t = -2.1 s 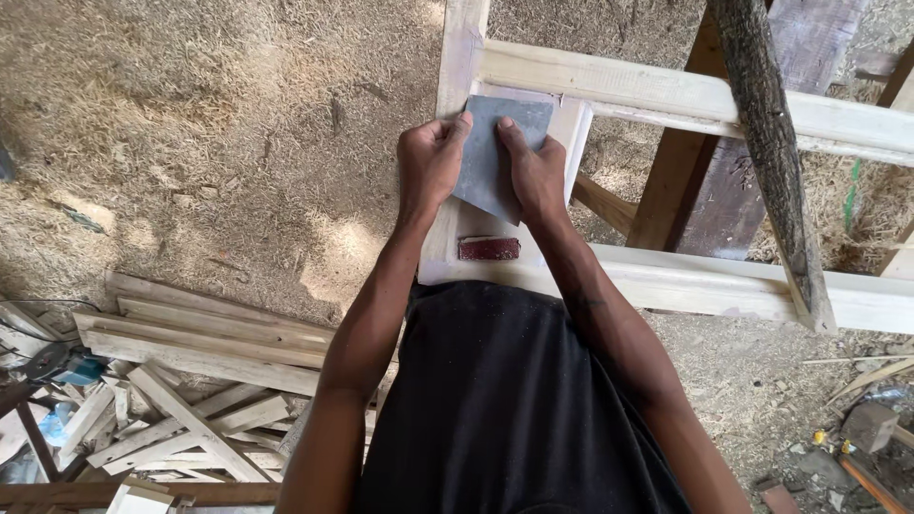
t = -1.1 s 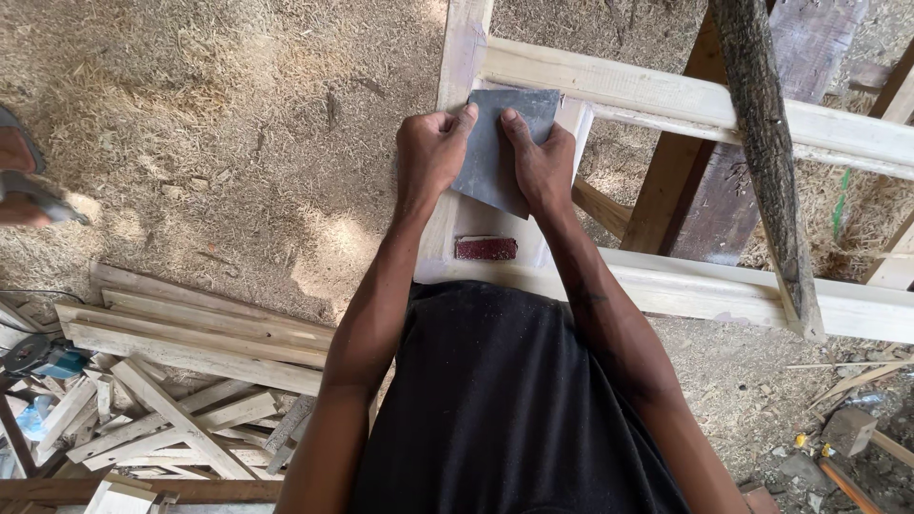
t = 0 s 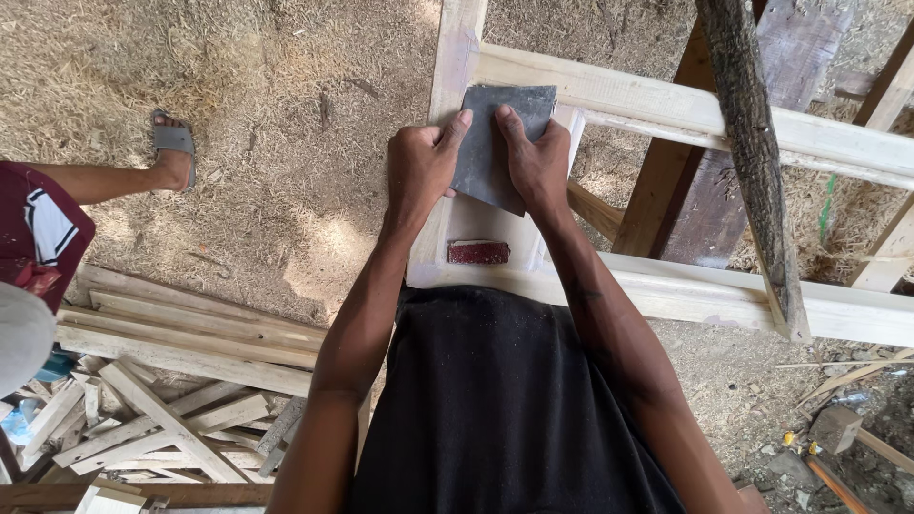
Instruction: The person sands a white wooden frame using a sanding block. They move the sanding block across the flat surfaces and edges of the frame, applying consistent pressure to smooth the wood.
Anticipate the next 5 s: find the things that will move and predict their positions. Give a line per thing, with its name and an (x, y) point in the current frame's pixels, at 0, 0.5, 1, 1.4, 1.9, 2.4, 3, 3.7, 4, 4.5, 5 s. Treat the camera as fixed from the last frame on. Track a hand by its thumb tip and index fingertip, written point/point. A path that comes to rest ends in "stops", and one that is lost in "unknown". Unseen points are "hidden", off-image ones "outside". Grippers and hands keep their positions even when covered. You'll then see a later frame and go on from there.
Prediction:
gray metal scraper plate: (500, 146) (499, 147) (495, 143) (498, 140) (497, 137) (498, 139) (494, 139) (486, 142) (508, 154) (588, 200) (584, 192)
left hand: (469, 115)/(454, 167) (465, 119)/(444, 167) (463, 117)/(440, 166) (464, 116)/(442, 165) (466, 113)/(445, 157) (463, 114)/(444, 162) (460, 113)/(451, 152) (402, 92)/(425, 136) (440, 108)/(422, 101) (443, 67)/(426, 57) (499, 111)/(477, 52)
right hand: (501, 110)/(504, 124) (499, 110)/(501, 125) (497, 105)/(499, 120) (499, 102)/(500, 116) (500, 100)/(501, 114) (498, 101)/(501, 115) (495, 102)/(500, 119) (500, 102)/(486, 113) (527, 124)/(510, 137) (611, 174)/(595, 172) (608, 172)/(591, 170)

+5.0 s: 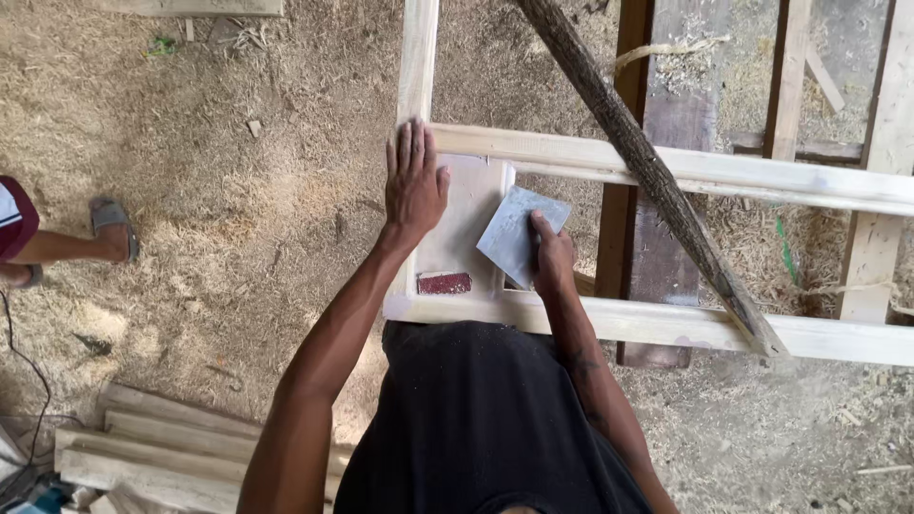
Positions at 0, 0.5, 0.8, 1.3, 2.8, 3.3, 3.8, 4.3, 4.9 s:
gray metal scraper plate: (524, 236) (510, 151) (475, 137) (489, 141) (499, 138) (492, 144) (488, 150) (530, 109) (573, 191)
left hand: (445, 175)/(423, 135) (441, 170)/(414, 136) (446, 159)/(406, 142) (461, 169)/(421, 144) (464, 160)/(425, 136) (461, 168)/(424, 127) (458, 167)/(418, 122) (462, 130)/(419, 119) (445, 105)/(422, 118)
right hand: (537, 216)/(528, 219) (520, 161)/(495, 139) (476, 156)/(450, 130) (472, 160)/(460, 134) (483, 161)/(468, 134) (473, 152)/(464, 132) (467, 159)/(457, 133) (516, 98)/(511, 90) (565, 187)/(566, 194)

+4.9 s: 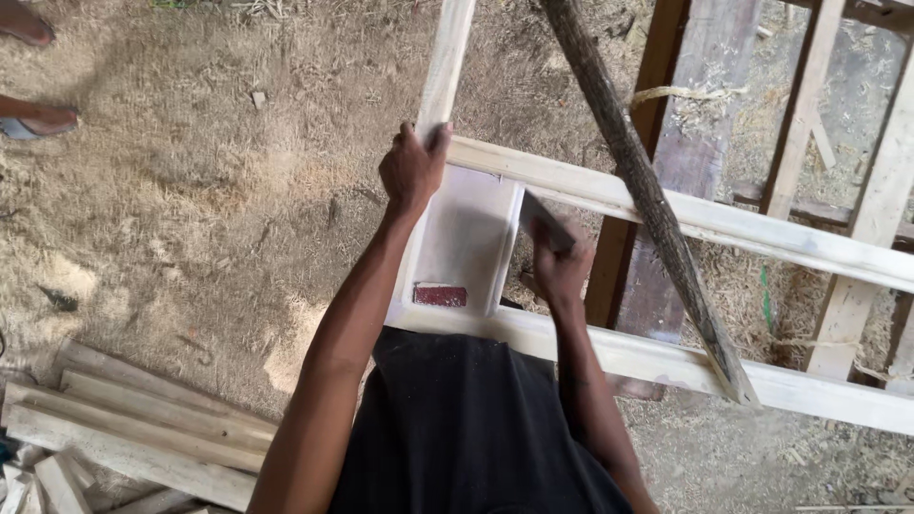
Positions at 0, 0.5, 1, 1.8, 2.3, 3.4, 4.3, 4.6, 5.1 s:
gray metal scraper plate: (547, 224) (551, 261) (522, 248) (535, 264) (528, 253) (525, 257) (547, 268) (547, 275) (615, 351)
small dark red sandpaper piece: (440, 296) (440, 296) hidden hidden (355, 257) (425, 236) (382, 230) stops
left hand: (437, 127)/(414, 136) (437, 144)/(421, 110) (456, 251)/(438, 202) (426, 262)/(402, 214) (378, 249)/(369, 221) (428, 230)/(413, 233) (394, 223)/(376, 234) (396, 221)/(378, 232) (403, 224)/(386, 221)
right hand: (539, 220)/(541, 226) (547, 260)/(546, 251) (521, 259)/(521, 241) (530, 266)/(539, 249) (525, 258)/(526, 242) (523, 262)/(526, 247) (544, 278)/(547, 260) (544, 282)/(547, 262) (598, 360)/(619, 329)

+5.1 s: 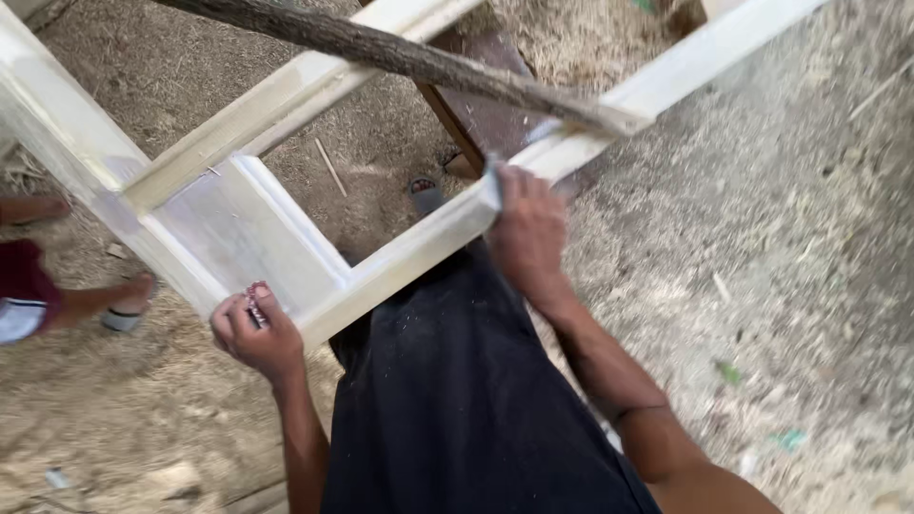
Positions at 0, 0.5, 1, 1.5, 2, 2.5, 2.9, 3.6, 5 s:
gray metal scraper plate: (511, 183) (505, 181) (498, 194) (504, 184) (508, 183) (504, 189) (497, 185) (464, 166) (484, 160)
small dark red sandpaper piece: (257, 307) (208, 257) (230, 224) (238, 235) (238, 235) (238, 235) (238, 235) hidden hidden
left hand: (257, 283)/(250, 292) (225, 241)/(212, 249) (236, 212)/(178, 183) (391, 187)/(387, 172) (427, 228)/(423, 169) (458, 173)/(448, 169) (464, 150)/(454, 167) (474, 124)/(459, 130) (498, 115)/(479, 120)
right hand: (508, 205)/(491, 161) (492, 173)/(495, 150) (493, 182)/(497, 160) (491, 174)/(497, 154) (498, 161)/(506, 141) (474, 176)/(501, 152) (475, 207)/(510, 161) (490, 165)/(481, 165) (508, 151)/(505, 149)

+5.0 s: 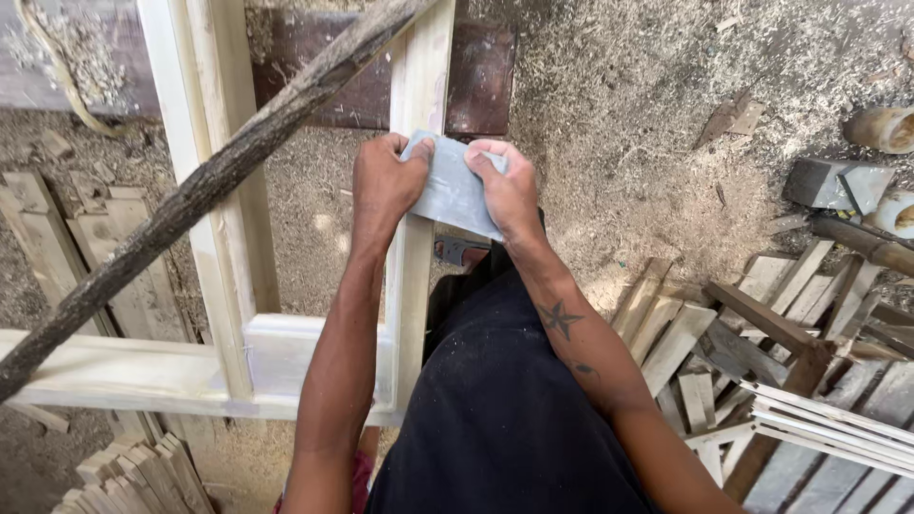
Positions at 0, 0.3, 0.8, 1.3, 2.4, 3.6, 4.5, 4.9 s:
gray metal scraper plate: (457, 186) (473, 191) (476, 186) (477, 189) (511, 147) (502, 130) (499, 164) (508, 149)
left hand: (429, 145)/(421, 160) (449, 147)/(440, 164) (451, 142)/(440, 162) (453, 146)/(442, 168) (494, 99)/(481, 123) (461, 94)/(465, 116) (464, 134)/(460, 156) (479, 109)/(468, 125)
right hand: (470, 155)/(470, 150) (491, 160)/(492, 156) (492, 151)/(495, 149) (492, 157)/(496, 155) (531, 112)/(532, 112) (517, 98)/(517, 96) (516, 132)/(518, 129) (531, 121)/(531, 117)

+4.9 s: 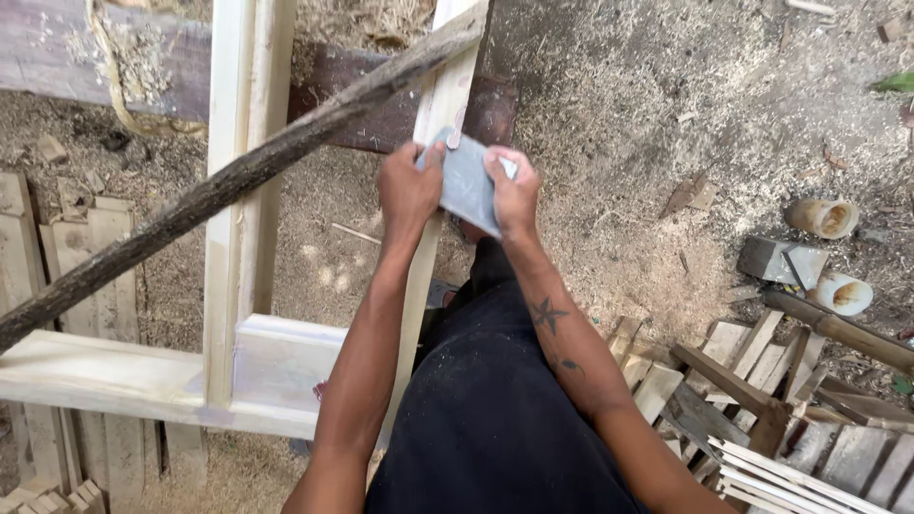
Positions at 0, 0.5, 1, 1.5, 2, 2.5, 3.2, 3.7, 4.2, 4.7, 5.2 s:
gray metal scraper plate: (468, 181) (472, 182) (471, 160) (467, 134) (463, 136) (458, 140) (464, 130) (465, 143) (479, 152) (477, 143) (477, 135)
left hand: (438, 146)/(431, 162) (439, 150)/(435, 166) (436, 130)/(438, 149) (428, 107)/(432, 128) (422, 112)/(427, 131) (413, 124)/(421, 143) (419, 113)/(429, 133) (422, 121)/(424, 138) (446, 119)/(445, 138) (443, 108)/(444, 131) (442, 107)/(442, 127)
right hand: (487, 156)/(489, 154) (488, 154)/(489, 154) (485, 132)/(485, 131) (477, 108)/(476, 105) (472, 110)/(472, 109) (462, 113)/(462, 112) (469, 103)/(472, 116) (474, 117)/(477, 127) (495, 126)/(494, 136) (494, 118)/(489, 128) (497, 116)/(493, 124)

